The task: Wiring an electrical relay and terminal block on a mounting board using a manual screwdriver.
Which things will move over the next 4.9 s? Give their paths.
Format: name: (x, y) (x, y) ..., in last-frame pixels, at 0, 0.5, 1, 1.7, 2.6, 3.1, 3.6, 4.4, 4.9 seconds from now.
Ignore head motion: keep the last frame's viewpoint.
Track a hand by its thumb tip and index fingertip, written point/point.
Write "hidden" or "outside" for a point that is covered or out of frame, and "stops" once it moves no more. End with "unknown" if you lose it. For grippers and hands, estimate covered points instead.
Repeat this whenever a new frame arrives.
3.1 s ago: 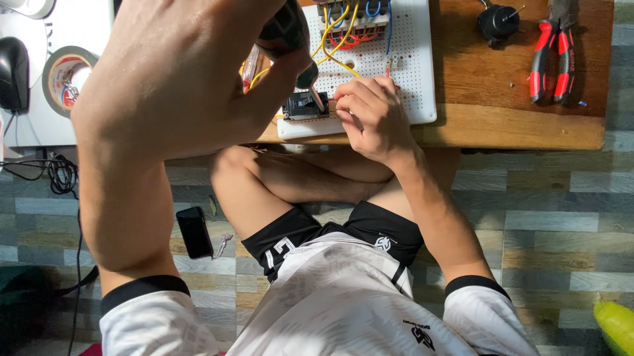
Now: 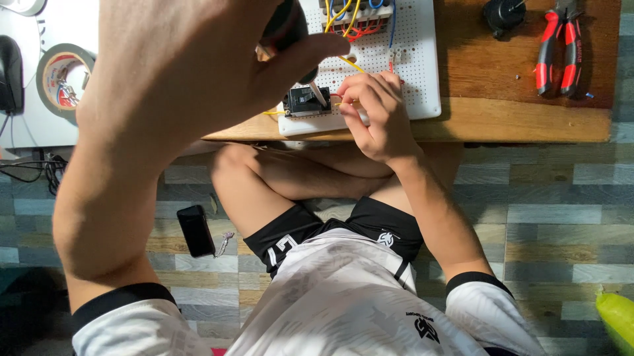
green and gray screwdriver: hidden (304, 43) (299, 32) (282, 38) (297, 33) (303, 25) (302, 28) (301, 33) (303, 47)
yellow wire: (349, 62) (345, 58) (346, 58) (346, 56) (342, 55) (346, 58) (351, 61) (349, 60) (335, 51)

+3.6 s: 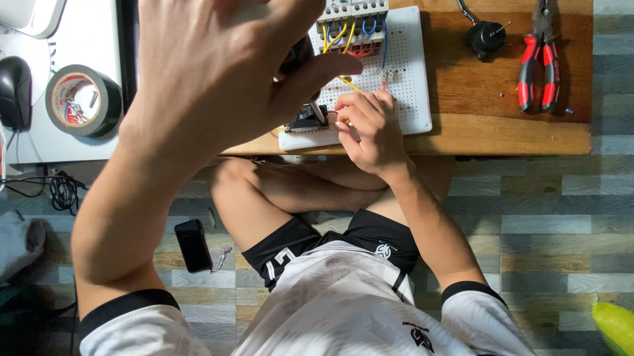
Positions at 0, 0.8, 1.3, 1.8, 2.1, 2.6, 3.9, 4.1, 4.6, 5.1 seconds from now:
green and gray screwdriver: (304, 55) (302, 59) (305, 72) (298, 60) (293, 57) (290, 53) (290, 47) (288, 45) (179, 94) (308, 138)
yellow wire: (346, 81) (344, 80) (332, 72) (340, 78) (340, 78) (340, 78) (342, 77) (341, 77) (335, 82) (330, 84)
right hand: (350, 122)/(347, 128) (345, 122)/(346, 127) (345, 120)/(343, 125) (345, 120)/(345, 126) (344, 119)/(345, 125) (344, 119)/(345, 126) (348, 118)/(343, 127) (347, 118)/(343, 121) (343, 115)/(342, 119) (330, 115)/(333, 119)

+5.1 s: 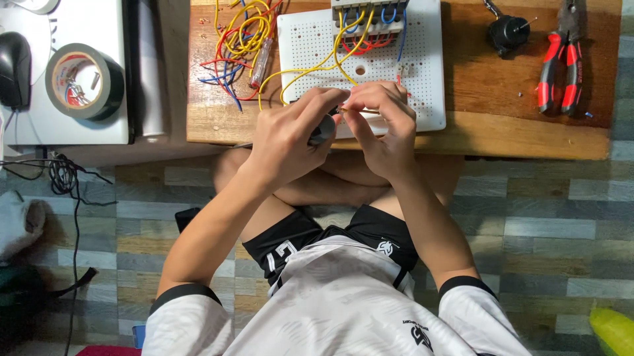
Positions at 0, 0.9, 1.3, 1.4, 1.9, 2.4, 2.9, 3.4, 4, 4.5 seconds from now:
green and gray screwdriver: (320, 131) (319, 132) (315, 134) (315, 134) (296, 113) (297, 114) (309, 126) (198, 90) (277, 48) (278, 46)
short red wire: (402, 88) (403, 91) (403, 91) (402, 91) (402, 92) (403, 92) (401, 92) (398, 76) stops
left hand: (333, 116)/(346, 97) (328, 126)/(341, 105) (321, 131)/(337, 110) (319, 133)/(337, 109) (326, 114)/(319, 71) (323, 122)/(322, 73) (317, 127)/(320, 66) (260, 59)/(204, 1) (324, 12)/(290, 13) (332, 6)/(298, 12)
right hand: (345, 107)/(347, 112) (342, 113)/(343, 118) (340, 115)/(341, 123) (338, 116)/(340, 124) (343, 119)/(342, 124) (340, 121)/(340, 123) (339, 121)/(340, 127) (355, 112)/(360, 119) stops

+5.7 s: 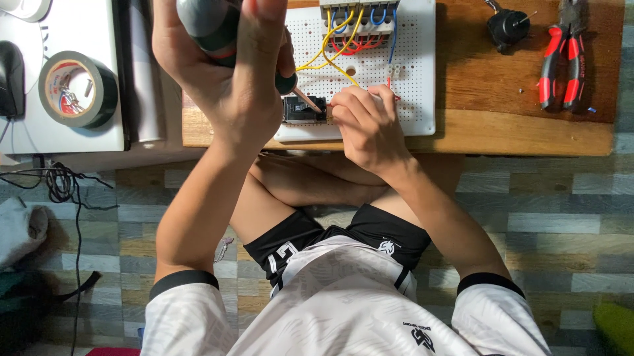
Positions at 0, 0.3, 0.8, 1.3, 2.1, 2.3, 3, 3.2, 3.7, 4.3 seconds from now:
green and gray screwdriver: (226, 42) (217, 44) (225, 46) (240, 51) (285, 74) (285, 63) (276, 61) (279, 53) (272, 56) (277, 58)
left hand: outside outside outside/(241, 8) outside/(258, 20) (252, 42)/(271, 15) (248, 3)/outside (266, 52)/(264, 22) outside/(265, 5) outside outside/(284, 8)

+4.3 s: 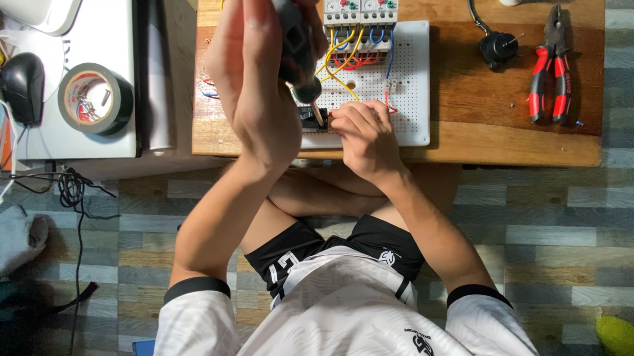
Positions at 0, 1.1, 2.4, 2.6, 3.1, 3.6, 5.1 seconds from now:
green and gray screwdriver: (299, 67) (297, 73) (297, 79) (321, 75) (333, 73) (335, 61) (307, 83)
left hand: (260, 8)/(305, 27) (276, 8)/(293, 21) (334, 97)/(328, 101) (345, 0)/(327, 19) (377, 7)/(349, 33) outside/(364, 44) (342, 30)/(334, 82)

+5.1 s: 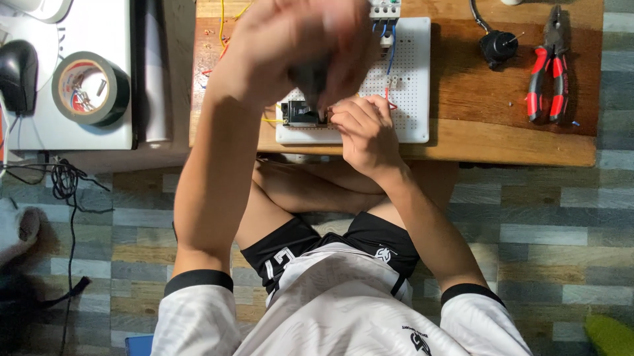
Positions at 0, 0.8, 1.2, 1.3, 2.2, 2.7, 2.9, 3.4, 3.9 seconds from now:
green and gray screwdriver: (311, 75) (307, 20) (316, 46) (334, 54) outside (311, 64) (303, 17) (311, 42) (319, 61)
left hand: (347, 22)/(337, 75) outside/(338, 18) (365, 60)/(338, 55) outside/(360, 49) outside/(326, 16) (364, 15)/(342, 63) outside/(336, 25) outside/(328, 19) (368, 36)/(346, 55)

